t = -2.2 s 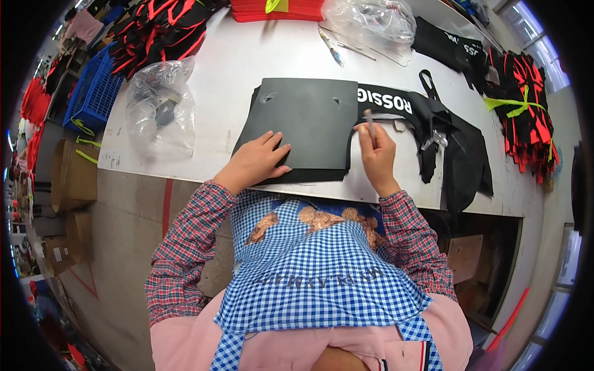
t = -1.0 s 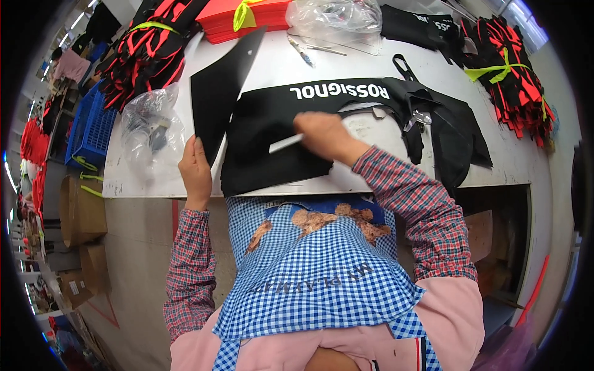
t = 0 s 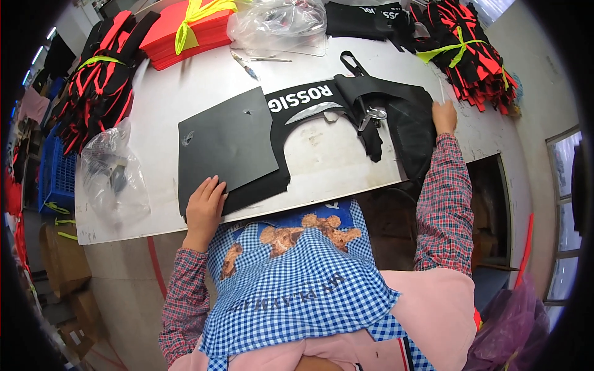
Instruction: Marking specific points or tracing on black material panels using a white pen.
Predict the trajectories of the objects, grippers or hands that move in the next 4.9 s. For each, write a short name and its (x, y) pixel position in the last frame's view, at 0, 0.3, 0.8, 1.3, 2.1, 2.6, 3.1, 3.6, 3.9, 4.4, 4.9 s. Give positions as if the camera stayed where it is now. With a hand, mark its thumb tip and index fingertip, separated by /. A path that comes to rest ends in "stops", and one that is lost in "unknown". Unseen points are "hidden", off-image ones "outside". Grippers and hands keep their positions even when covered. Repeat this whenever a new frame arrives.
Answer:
white pen: (442, 93) (358, 74) (437, 90) (458, 119) (281, 134) (286, 126) (284, 122) (285, 118) (273, 129) (280, 128) (281, 132)
black Rossignol fabric panel: (408, 116) (413, 110) (409, 116) (412, 103) (404, 130) stops
left hand: (222, 194)/(222, 183) (223, 197)/(214, 181) (198, 191)/(182, 178) (203, 186)/(187, 172) (225, 206)/(203, 179) (215, 206)/(197, 186) (188, 189)/(182, 183) (186, 181)/(183, 177) (199, 192)/(186, 178) (182, 199)/(176, 187) (188, 202)/(179, 188)
right hand: (436, 100)/(442, 107) (363, 82)/(371, 84) (439, 101)/(442, 104) (444, 121)/(448, 130) (278, 150)/(288, 152) (280, 142)/(290, 145) (275, 135)/(285, 139) (275, 130)/(283, 134) (268, 144)/(280, 142) (271, 143)/(283, 147) (273, 147)/(284, 150)

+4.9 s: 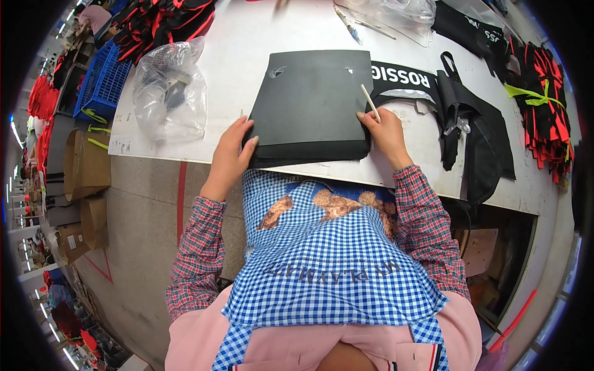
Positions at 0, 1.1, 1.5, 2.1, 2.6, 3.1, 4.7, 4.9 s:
dark grey template sheet: (311, 97) (314, 104) (313, 105) (316, 104) (314, 103) (316, 106) (322, 103) (320, 102)
white pen: (371, 103) (365, 114) (363, 114) (361, 113) (371, 106) (379, 72) (296, 62) (293, 61)
left hand: (253, 138)/(247, 120) (262, 157)/(262, 139) (260, 157)/(260, 140) (265, 129)/(265, 118) (296, 118)/(294, 97) (301, 120)/(298, 97) (307, 122)/(303, 101) (307, 122)/(302, 100)
right hand: (359, 115)/(368, 122) (357, 127)/(368, 134) (354, 127)/(365, 134) (352, 127)/(364, 133) (364, 116)/(368, 132) (358, 69)/(359, 78) (278, 71)/(284, 73) (276, 72)/(280, 73)

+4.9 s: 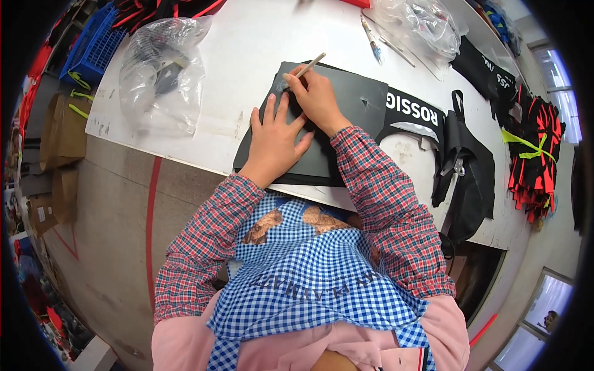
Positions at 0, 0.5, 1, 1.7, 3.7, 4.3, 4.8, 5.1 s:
dark grey template sheet: (327, 118) (325, 117) (319, 119) (294, 68) (325, 94) (313, 118) stops
white pen: (308, 68) (308, 74) (409, 97) (305, 177) (388, 139) (384, 143) (390, 87) (387, 78)
black Rossignol fabric panel: (401, 109) (401, 109) (401, 109) (334, 123) (472, 199) stops
black Rossignol fabric panel: hidden hidden hidden hidden (351, 136) (351, 136) (379, 118) (380, 116)
left hand: (308, 136)/(307, 112) (308, 135)/(305, 113) (310, 174)/(313, 143) (251, 106)/(256, 104) (281, 141)/(286, 127) (292, 167)/(295, 150) (293, 176)/(296, 155) (294, 175)/(296, 156)
right hand: (288, 76)/(291, 78) (287, 80)/(292, 83) (394, 108)/(385, 108) (318, 174)/(315, 159) (387, 145)/(390, 138) (371, 145)/(373, 145) (385, 101)/(389, 95) (382, 94)/(386, 93)

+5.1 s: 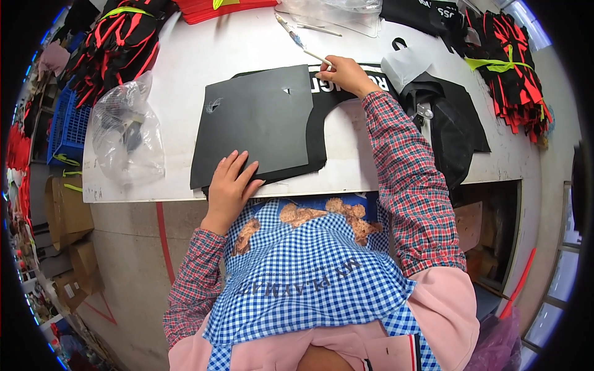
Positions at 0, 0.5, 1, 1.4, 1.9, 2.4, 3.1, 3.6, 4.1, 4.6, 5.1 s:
dark grey template sheet: (255, 123) (260, 115) (259, 118) (258, 118) (259, 116) (259, 116) (270, 119) (272, 119) (270, 120) (270, 120) (275, 116)
white pen: (318, 58) (325, 52) (324, 96) (324, 113) (309, 126) (307, 128) (324, 120) stops
black Rossignol fabric panel: (323, 96) (330, 92) (340, 84) stops
left hand: (259, 181)/(255, 163) (262, 177)/(257, 157) (259, 227)/(264, 217) (257, 233)/(266, 218) (250, 241)/(255, 234) (217, 167)/(201, 150) (233, 174)/(220, 151) (232, 176)/(225, 154) (228, 179)/(215, 155) (226, 181)/(216, 159) (251, 138)/(244, 116)
right hand: (319, 76)/(325, 73) (323, 67)/(329, 67) (317, 107)/(323, 108) (313, 126)/(321, 124) (305, 132)/(321, 126) (305, 134)/(320, 127) (314, 136)/(325, 141) stops

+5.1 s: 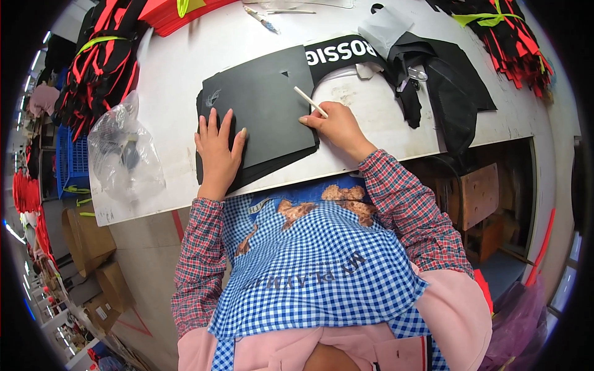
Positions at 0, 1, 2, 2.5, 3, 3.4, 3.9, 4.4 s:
dark grey template sheet: (260, 107) hidden (259, 114) (266, 109) (266, 109) (250, 114) (228, 87) (179, 97)
white pen: (311, 102) (305, 57) (286, 59) (226, 78) (228, 77) (288, 47) (326, 101) (265, 170)
black Rossignol fabric panel: (325, 59) (325, 59) (325, 59) (325, 59) (325, 59) (325, 59) (325, 59) (251, 115)
right hand: (303, 120)/(316, 123) (288, 63)/(292, 66) (262, 68)/(265, 76) (212, 91)/(221, 92) (213, 88)/(221, 91) (274, 62)/(270, 69) (316, 105)/(315, 101) (274, 163)/(267, 152)

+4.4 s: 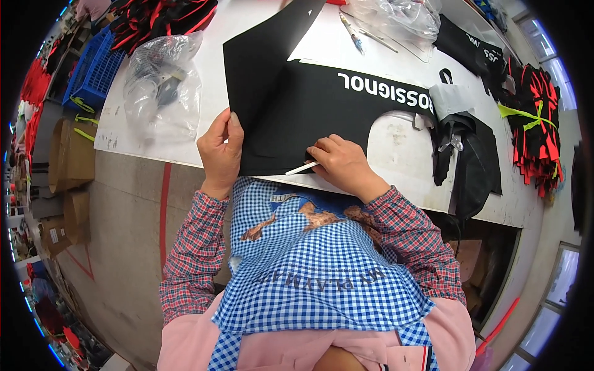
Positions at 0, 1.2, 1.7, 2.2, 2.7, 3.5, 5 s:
dark grey template sheet: (265, 60) (255, 58) (254, 55) (257, 53) (272, 56) (258, 55) (292, 67)
white pen: (303, 168) (280, 167) (272, 163) (502, 98) (505, 138) (313, 129) (485, 160)
black Rossignol fabric panel: (320, 113) (320, 107) (322, 108) (445, 77) (473, 131) (476, 174) (476, 174)
white panel-shaped sheet: hidden hidden hidden (322, 107) (322, 107) (337, 94) (440, 100)
left hand: (238, 119)/(236, 109) (230, 118)/(228, 110) (228, 118)/(226, 110) (226, 116)/(225, 109) (232, 115)/(230, 106) (229, 116)/(225, 108) (248, 123)/(248, 110)
right hand: (314, 165)/(312, 153) (292, 161)/(296, 152) (288, 152)/(290, 145) (493, 97)/(494, 101) (495, 131)/(500, 134) (336, 126)/(338, 121) (476, 163)/(481, 169)

